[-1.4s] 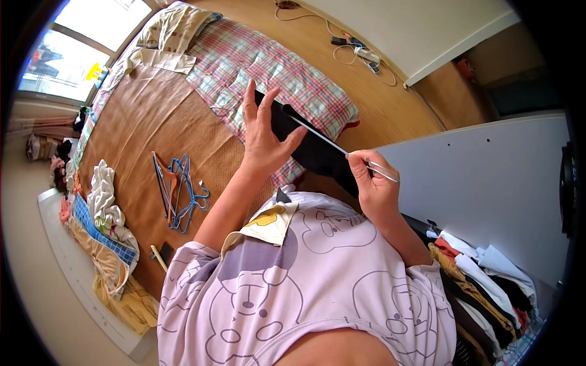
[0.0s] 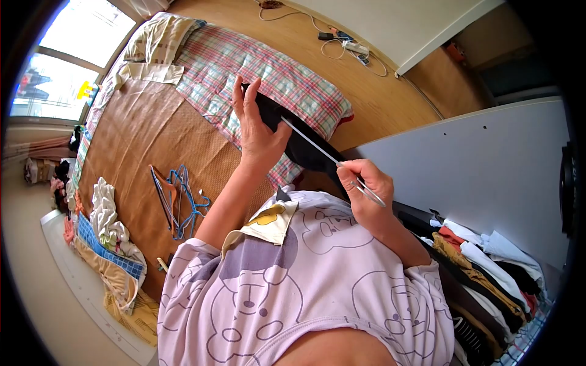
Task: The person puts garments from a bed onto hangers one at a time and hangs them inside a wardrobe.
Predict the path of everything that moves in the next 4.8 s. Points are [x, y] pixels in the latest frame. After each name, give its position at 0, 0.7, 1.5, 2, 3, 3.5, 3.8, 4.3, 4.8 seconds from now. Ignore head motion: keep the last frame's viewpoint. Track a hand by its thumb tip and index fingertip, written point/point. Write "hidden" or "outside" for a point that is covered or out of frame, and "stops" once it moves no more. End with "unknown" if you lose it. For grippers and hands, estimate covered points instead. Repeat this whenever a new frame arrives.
black garment on a white hanger: [307, 146] [327, 154] [385, 191] [391, 231] [440, 275] [432, 282] [438, 293] [425, 307] [406, 327]
left hand: [284, 120]/[262, 80] [285, 124]/[288, 109] [371, 143]/[374, 143] [386, 192]/[391, 194] [437, 254]/[449, 232] [441, 244]/[447, 249] [460, 243]/[466, 242] [442, 273]/[447, 273] [451, 346]/[457, 351]
right hand: [340, 173]/[344, 169] [391, 162]/[387, 162] [412, 209]/[410, 213] [411, 249]/[413, 250] [440, 289]/[435, 287] [430, 303]/[432, 301] [429, 321]/[425, 321] [410, 338]/[404, 341] [367, 361]/[370, 356]

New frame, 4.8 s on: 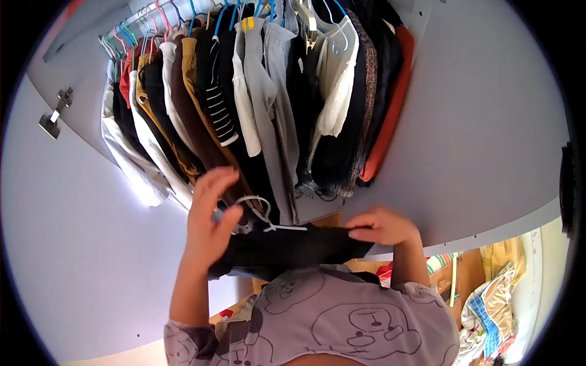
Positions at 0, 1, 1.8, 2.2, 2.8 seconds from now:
black garment on a white hanger: [288, 249] [336, 190] [322, 114] [289, 100] [272, 80]
left hand: [241, 206]/[234, 177] [339, 50]/[333, 45] [262, 88]/[274, 62] [273, 104]/[280, 83] [265, 108]/[264, 91]
right hand: [352, 236]/[346, 231] [367, 222]/[357, 209] [384, 162]/[375, 126] [295, 73]/[288, 56] [262, 10]/[269, 6]

